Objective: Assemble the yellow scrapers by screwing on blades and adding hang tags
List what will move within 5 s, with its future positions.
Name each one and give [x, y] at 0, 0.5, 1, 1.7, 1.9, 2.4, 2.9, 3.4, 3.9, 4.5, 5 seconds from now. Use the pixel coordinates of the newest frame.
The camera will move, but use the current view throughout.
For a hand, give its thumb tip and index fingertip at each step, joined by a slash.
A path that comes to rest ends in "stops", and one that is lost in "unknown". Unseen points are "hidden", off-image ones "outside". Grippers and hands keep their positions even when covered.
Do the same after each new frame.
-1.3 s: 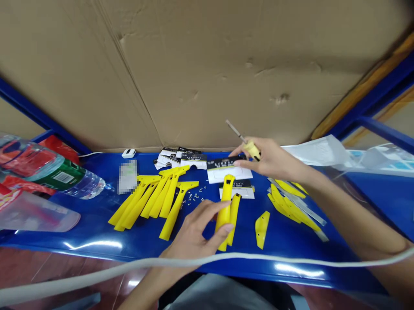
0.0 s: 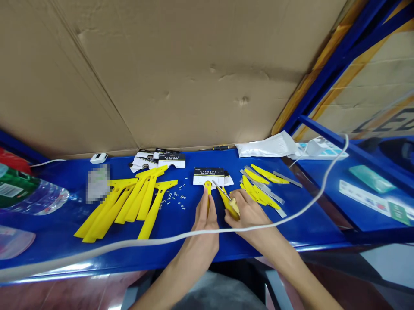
yellow-handled screwdriver: [232, 204] [241, 199] [276, 157] [275, 160] [274, 161] [272, 161] [242, 169] [164, 166] [163, 170] [168, 122] [223, 90]
yellow T-shaped scraper handle: [155, 207] [155, 207] [155, 207] [155, 207] [155, 207] [155, 207] [155, 207] [155, 207] [156, 208] [160, 173] [160, 162]
small white box: [98, 184] [98, 184] [98, 184] [98, 184] [98, 184] [99, 183] [99, 178] [99, 176] [98, 181] stops
left hand: [209, 224]/[214, 199] [221, 217]/[222, 191] unknown
right hand: [230, 209]/[228, 203] [231, 196]/[235, 191] [261, 153]/[266, 157] [260, 158]/[267, 164] [260, 158]/[266, 164] [256, 159]/[262, 162] [228, 170]/[233, 172] [160, 176]/[166, 172] [165, 191]/[167, 179] [157, 142]/[163, 140] [191, 94]/[210, 113]

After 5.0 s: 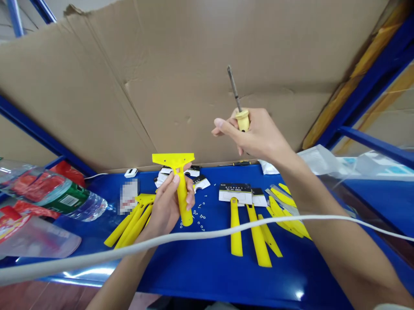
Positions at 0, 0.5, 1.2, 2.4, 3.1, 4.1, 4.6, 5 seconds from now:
yellow-handled screwdriver: [241, 115] [306, 185] [335, 183] [209, 175] [275, 220] [362, 237] [203, 176] [203, 176]
yellow T-shaped scraper handle: [180, 184] [196, 203] [202, 210] [196, 222] [180, 211] [188, 219] [192, 221] [194, 221]
yellow clamp plate: [269, 236] [269, 236] [269, 236] [269, 236] [269, 236] [281, 207] [194, 187] [197, 191]
steel scraper blade: hidden hidden [310, 186] [197, 190] [174, 186] [189, 188] [185, 190] [194, 189]
left hand: [181, 174]/[188, 164] [198, 189]/[206, 195] [204, 193]/[207, 203] [203, 189]/[208, 200] [173, 183]/[187, 187] [192, 185]/[197, 192] [193, 189]/[204, 195] [193, 193]/[205, 195]
right hand: [210, 122]/[228, 136] [293, 195]/[295, 193] [315, 191]/[318, 191] [201, 198]/[208, 190] [269, 223]/[255, 217] [287, 225]/[275, 217] [194, 192]/[199, 188] [198, 193]/[202, 188]

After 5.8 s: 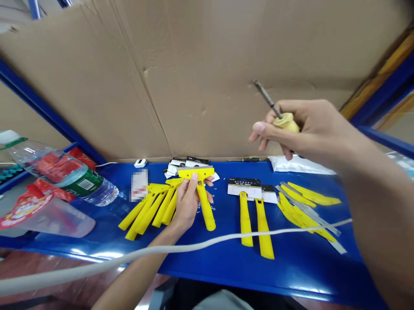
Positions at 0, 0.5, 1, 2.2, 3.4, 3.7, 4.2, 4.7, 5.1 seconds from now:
yellow-handled screwdriver: [283, 121] [316, 110] [280, 128] [239, 157] [217, 185] [219, 183] [236, 163] [215, 187] [214, 189]
yellow T-shaped scraper handle: [203, 195] [204, 194] [205, 195] [211, 191] [186, 181] [185, 180] [201, 195] [192, 187] [191, 186]
yellow clamp plate: [196, 173] [196, 173] [198, 173] [217, 168] [176, 163] [175, 162] [199, 171] [185, 167] [185, 167]
steel scraper blade: [197, 168] [196, 168] [198, 168] [218, 163] [175, 159] [174, 158] [199, 166] [185, 163] [184, 162]
left hand: [201, 173]/[205, 178] [201, 173]/[204, 177] [204, 173]/[207, 177] [219, 170]/[221, 162] [179, 160]/[180, 162] [179, 160]/[181, 162] [203, 171]/[203, 173] [190, 166]/[190, 168] [190, 166]/[188, 169]
right hand: [249, 130]/[259, 137] [275, 112]/[284, 124] [250, 135]/[256, 141] [226, 165]/[225, 169] [217, 195]/[216, 194] [219, 191]/[218, 192] [225, 172]/[226, 173] [215, 195]/[215, 197] [214, 198]/[214, 198]

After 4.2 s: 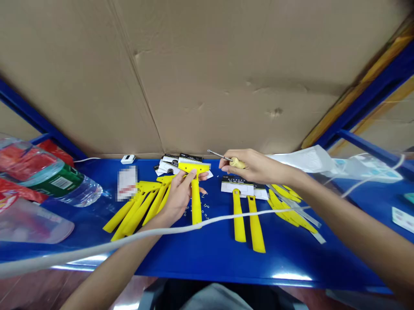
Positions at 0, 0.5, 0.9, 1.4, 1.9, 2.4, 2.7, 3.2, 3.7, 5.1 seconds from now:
yellow-handled screwdriver: [233, 161] [209, 185] [208, 186] [210, 167] [210, 169] [217, 165] [221, 160] [244, 146] [269, 133] [229, 168]
yellow T-shaped scraper handle: [195, 193] [186, 185] [185, 184] [194, 194] [200, 202] [202, 203] [201, 202] [212, 182] [230, 165] [216, 209]
yellow clamp plate: [193, 168] [179, 164] [178, 164] [191, 170] [198, 177] [203, 176] [207, 177] [223, 159] [243, 145] [214, 185]
steel scraper blade: [194, 163] [179, 160] [178, 159] [193, 165] [198, 168] [204, 171] [208, 173] [223, 154] [243, 139] [214, 180]
left hand: [198, 169]/[198, 171] [184, 163]/[184, 166] [184, 163]/[182, 166] [197, 171]/[200, 171] [205, 177]/[206, 178] [211, 179]/[210, 180] [211, 178]/[212, 179] [203, 172]/[203, 173] [208, 215]/[207, 213] [210, 183]/[205, 173]
right hand: [222, 169]/[222, 171] [209, 193]/[209, 194] [208, 195]/[208, 195] [203, 174]/[207, 176] [208, 175]/[210, 176] [211, 181]/[217, 175] [209, 177]/[218, 173] [224, 162]/[236, 160] [244, 147]/[255, 147] [220, 186]/[226, 183]

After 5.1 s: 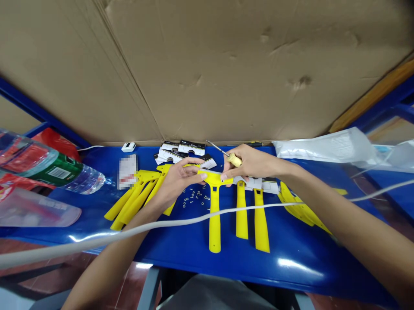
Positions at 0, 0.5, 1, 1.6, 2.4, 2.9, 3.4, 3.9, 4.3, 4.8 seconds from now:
yellow-handled screwdriver: [232, 158] [234, 151] [237, 145] [248, 137] [244, 151] [246, 152] [244, 152] [261, 132] [242, 143] [231, 156]
yellow T-shaped scraper handle: [215, 205] [208, 192] [201, 174] [200, 185] [199, 192] [199, 192] [198, 191] [194, 188] [190, 184] [192, 187]
yellow clamp plate: [214, 178] [216, 167] [212, 157] [213, 160] [219, 168] [219, 170] [217, 169] [212, 163] [204, 158] [206, 160]
steel scraper blade: [213, 172] [217, 162] [214, 152] [214, 153] [219, 161] [220, 162] [219, 162] [213, 157] [205, 153] [207, 154]
left hand: [209, 176]/[205, 164] [209, 175]/[208, 158] [206, 181]/[220, 163] [211, 176]/[206, 169] [210, 178]/[205, 171] [210, 179]/[205, 171] [210, 179]/[204, 171] [207, 174]/[198, 167] [202, 165]/[193, 161] [207, 169]/[197, 164]
right hand: [220, 180]/[228, 176] [216, 170]/[228, 165] [212, 161]/[225, 160] [221, 150]/[228, 150] [228, 165]/[241, 171] [231, 167]/[236, 170] [228, 166]/[242, 171] [230, 148]/[249, 151] [224, 148]/[227, 154] [220, 163]/[222, 167]

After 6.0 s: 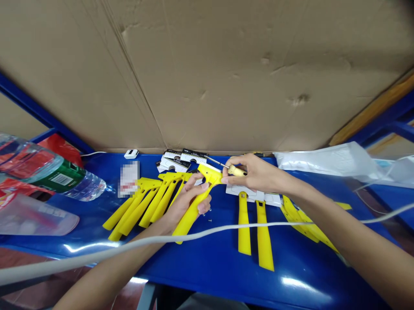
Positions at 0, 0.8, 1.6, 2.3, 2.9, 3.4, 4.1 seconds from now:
yellow-handled screwdriver: [232, 171] [234, 169] [233, 165] [234, 150] [212, 170] [215, 169] [223, 168]
yellow T-shaped scraper handle: [196, 201] [198, 200] [177, 184] [190, 196] [182, 188] [183, 189] [198, 203]
yellow clamp plate: [211, 175] [214, 176] [189, 157] [210, 171] [196, 161] [197, 163] [216, 179]
steel scraper blade: [212, 169] [215, 170] [191, 149] [211, 164] [197, 154] [199, 156] hidden
left hand: [210, 184]/[203, 177] [211, 186]/[205, 180] [184, 169]/[178, 163] [202, 179]/[198, 171] [190, 172]/[185, 165] [192, 174]/[188, 163] [212, 185]/[208, 179]
right hand: [219, 182]/[224, 179] [220, 186]/[228, 178] [226, 173]/[228, 171] [225, 155]/[225, 156] [211, 181]/[210, 178] [211, 175]/[212, 173] [215, 177]/[215, 178]

